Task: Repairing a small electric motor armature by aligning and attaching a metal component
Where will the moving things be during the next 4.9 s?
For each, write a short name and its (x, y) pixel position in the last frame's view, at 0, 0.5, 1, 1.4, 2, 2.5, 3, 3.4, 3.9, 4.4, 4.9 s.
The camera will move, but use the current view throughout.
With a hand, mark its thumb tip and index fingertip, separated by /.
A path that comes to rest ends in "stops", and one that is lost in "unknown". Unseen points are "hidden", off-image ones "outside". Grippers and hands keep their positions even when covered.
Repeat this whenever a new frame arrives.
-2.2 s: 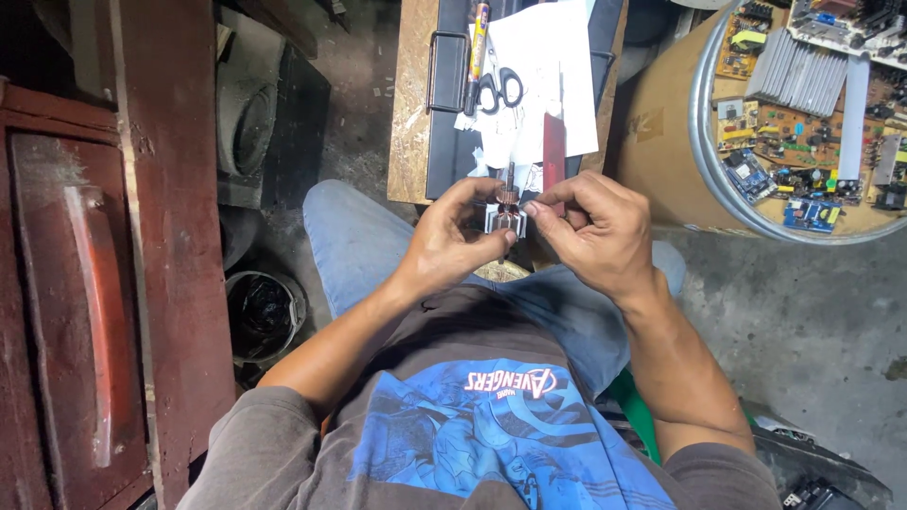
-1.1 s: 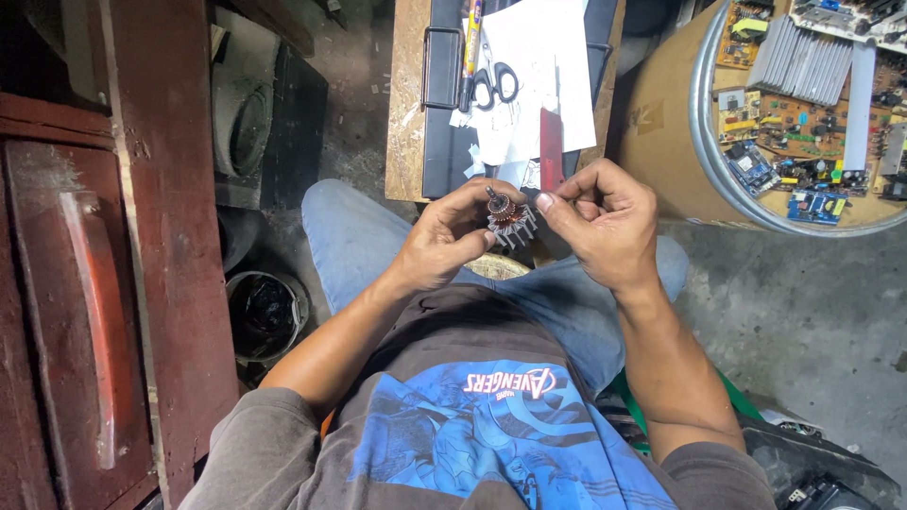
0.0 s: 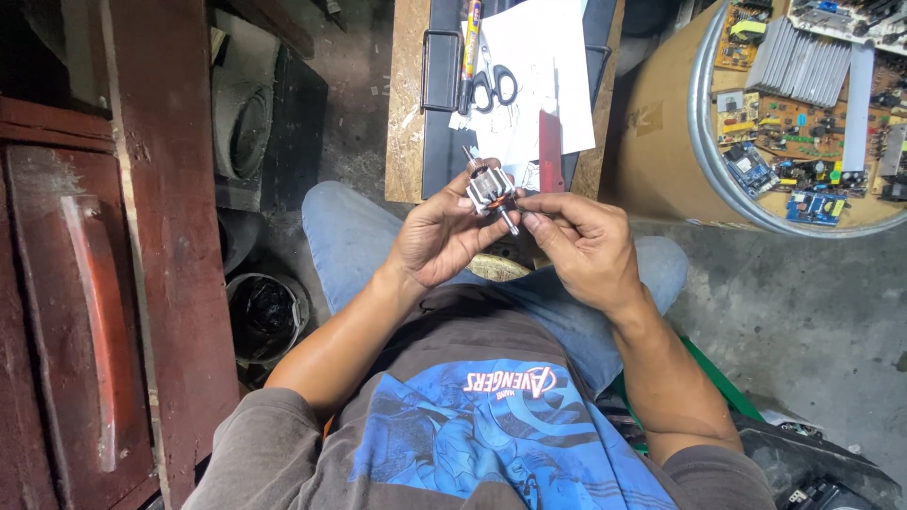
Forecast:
small motor armature with copper windings: (490, 190) (491, 191) (494, 212) (497, 212) (499, 211) (499, 213) (500, 212) (497, 212) (499, 213) (507, 222) (508, 218)
left hand: (470, 209)/(497, 164) (470, 200)/(495, 171) (490, 195)/(500, 198) (493, 197)/(502, 203) (494, 201)/(496, 204) (493, 200)/(497, 205) (496, 204)/(497, 207) (508, 214)/(499, 196) (505, 233)/(503, 187) (504, 248)/(516, 197) (501, 241)/(515, 193)
right hand: (526, 217)/(517, 208) (526, 219)/(513, 213) (516, 211)/(517, 203) (522, 193)/(525, 189) (527, 185)/(529, 185) (528, 185)/(535, 183) (522, 184)/(529, 185) (519, 190)/(524, 191) (525, 192)/(536, 196) (539, 203)/(554, 210) (542, 193)/(562, 206)

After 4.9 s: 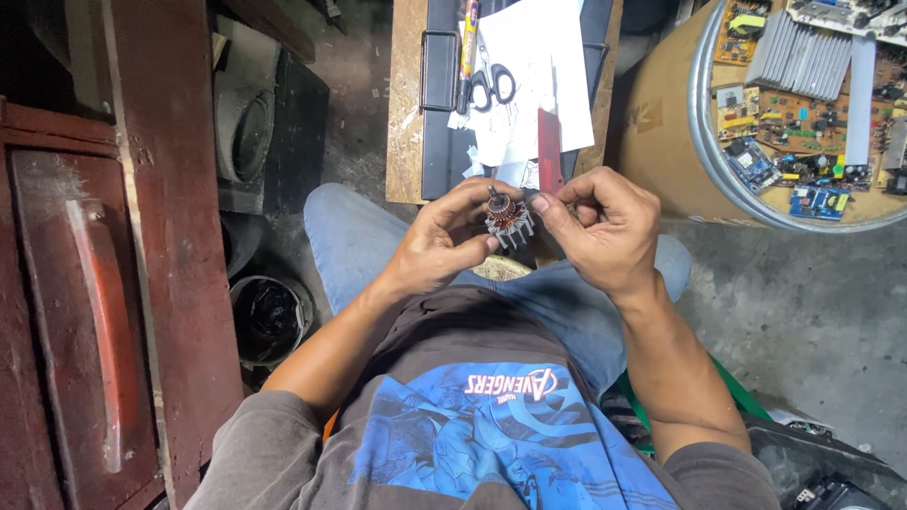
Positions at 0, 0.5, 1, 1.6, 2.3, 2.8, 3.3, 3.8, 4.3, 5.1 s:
small motor armature with copper windings: (506, 220) (501, 217) (499, 215) (499, 217) (497, 219) (498, 219) (497, 219) (493, 217) (484, 199) (485, 192)
left hand: (500, 243)/(513, 195) (491, 234)/(504, 193) (488, 233)/(503, 188) (488, 235)/(506, 190) (489, 237)/(511, 200) (490, 239)/(513, 202) (490, 238)/(513, 201) (479, 235)/(499, 191) (465, 218)/(489, 168) (465, 210)/(493, 163)
right hand: (540, 195)/(560, 207) (540, 192)/(558, 204) (539, 193)/(557, 208) (542, 188)/(560, 204) (543, 187)/(560, 201) (544, 188)/(562, 202) (548, 190)/(565, 204) (538, 195)/(550, 207) (534, 212)/(534, 212) (528, 230)/(522, 220)

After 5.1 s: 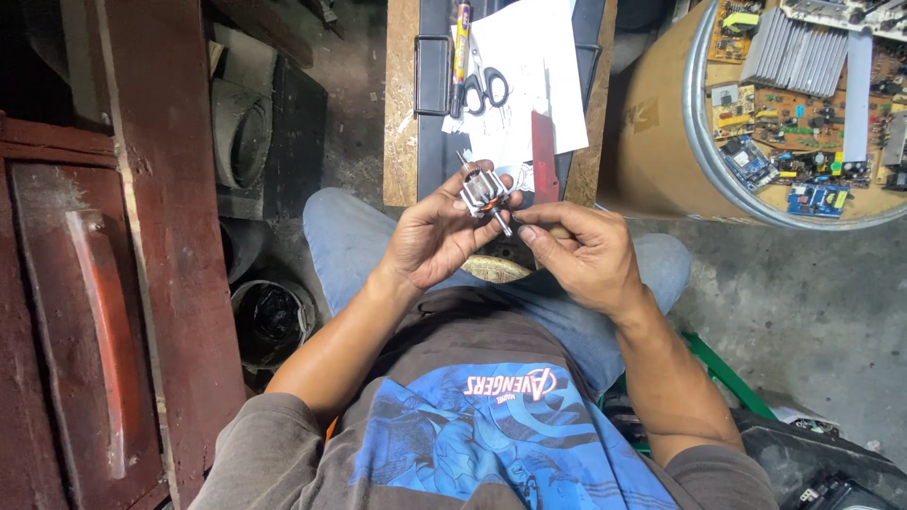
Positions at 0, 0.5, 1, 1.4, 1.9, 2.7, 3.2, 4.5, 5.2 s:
small motor armature with copper windings: (483, 193) (490, 191) (487, 196) (490, 202) (500, 210) (496, 215) (500, 218) stops
left hand: (464, 211)/(492, 164) (471, 207)/(493, 167) (477, 194)/(480, 185) (483, 193)/(486, 189) (497, 201)/(495, 200) (507, 224)/(495, 197) (506, 240)/(503, 195) (495, 242)/(511, 196) (489, 240)/(507, 194)
right hand: (526, 231)/(521, 221) (525, 228)/(518, 221) (523, 216)/(513, 216) (521, 211)/(517, 209) (524, 194)/(521, 192) (520, 197)/(521, 199) (524, 193)/(535, 196) (536, 193)/(568, 210) (537, 192)/(565, 212)

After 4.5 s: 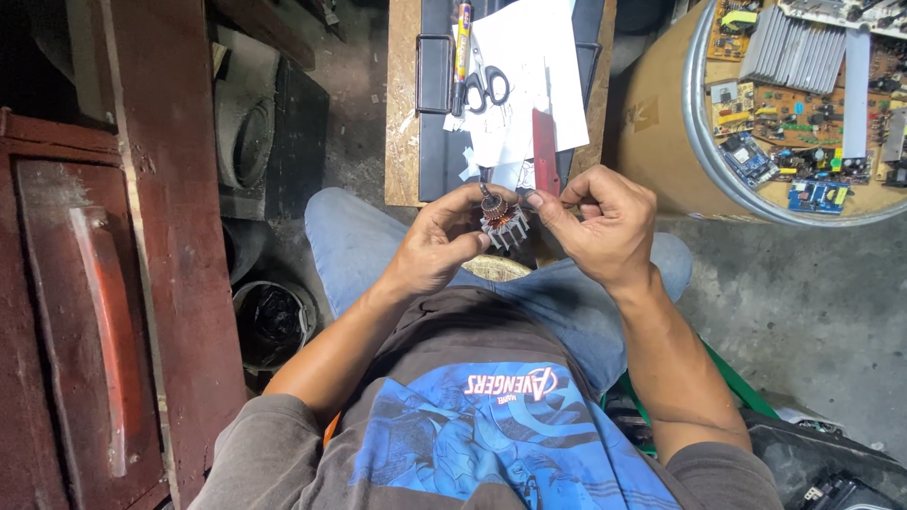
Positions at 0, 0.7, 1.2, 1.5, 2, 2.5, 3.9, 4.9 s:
small motor armature with copper windings: (502, 221) (500, 220) (498, 220) (496, 220) (495, 218) (488, 207) (489, 200) (496, 213)
left hand: (494, 241)/(510, 195) (488, 239)/(507, 193) (485, 239)/(506, 193) (483, 238)/(505, 192) (481, 236)/(500, 191) (470, 226)/(495, 174) (473, 194)/(487, 187) (493, 203)/(489, 206)
right hand: (535, 192)/(567, 209) (536, 191)/(565, 211) (535, 191)/(564, 211) (535, 192)/(564, 212) (533, 195)/(563, 219) (524, 204)/(529, 205) (517, 217)/(512, 211) (518, 195)/(527, 195)

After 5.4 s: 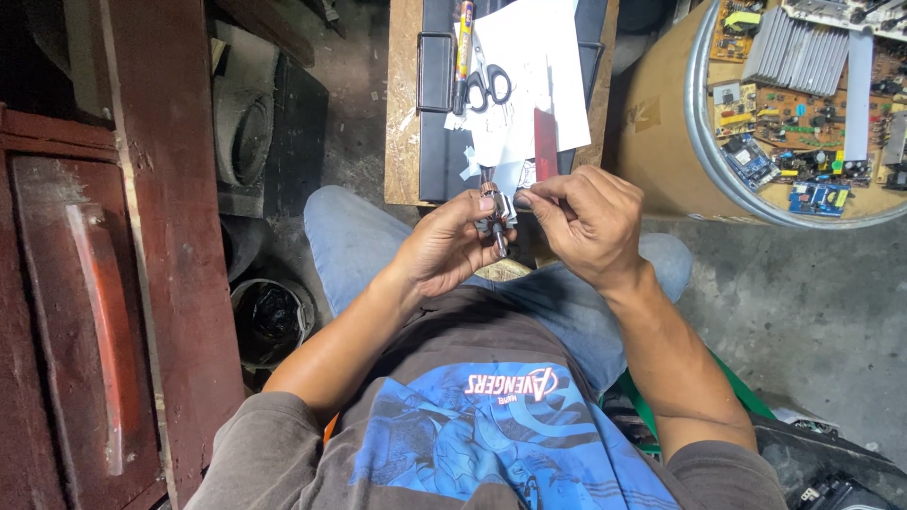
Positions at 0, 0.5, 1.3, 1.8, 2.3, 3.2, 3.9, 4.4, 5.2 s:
small motor armature with copper windings: (496, 213) (495, 210) (513, 212) (507, 212) (502, 217) (498, 218) (488, 193) (487, 195) (500, 213)
left hand: (491, 206)/(493, 203) (508, 225)/(497, 191) (526, 240)/(513, 177) (502, 239)/(508, 189) (492, 235)/(511, 199) (487, 233)/(503, 189) (470, 212)/(497, 169) (476, 199)/(484, 180) (497, 209)/(496, 205)
right hand: (525, 188)/(531, 189) (518, 197)/(524, 198) (541, 194)/(554, 195) (530, 198)/(551, 205) (539, 194)/(559, 203) (533, 201)/(546, 210) (516, 224)/(512, 218) (517, 217)/(513, 211) (521, 188)/(527, 187)

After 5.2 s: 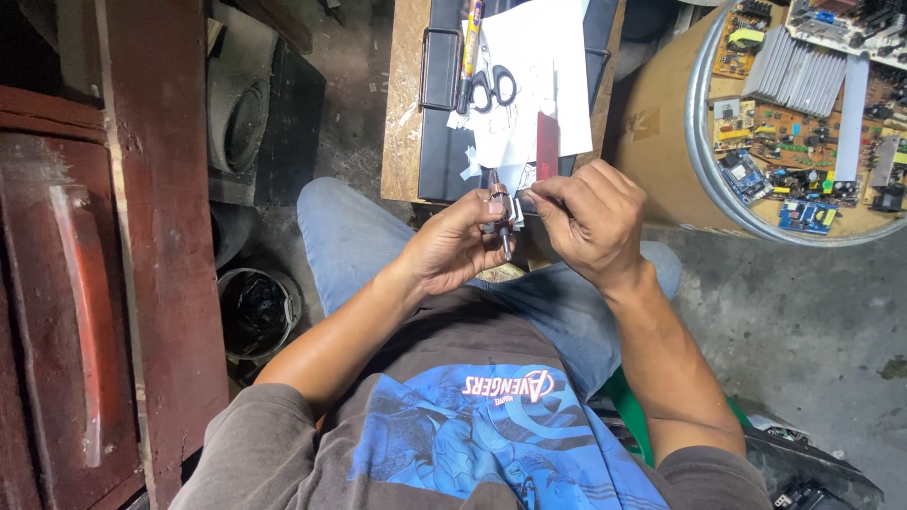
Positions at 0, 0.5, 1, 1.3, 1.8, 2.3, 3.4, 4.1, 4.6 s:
left hand: (501, 208)/(499, 204) (501, 235)/(512, 189) (495, 237)/(514, 192) (491, 233)/(513, 191) (488, 235)/(507, 194) (476, 221)/(495, 170) (491, 199)/(492, 193) (502, 216)/(499, 194) (510, 225)/(501, 182)
right hand: (529, 189)/(534, 188) (530, 190)/(545, 195) (541, 189)/(563, 199) (542, 191)/(562, 204) (538, 194)/(560, 208) (528, 210)/(528, 210) (517, 217)/(512, 211) (525, 194)/(525, 194) (527, 197)/(526, 195)

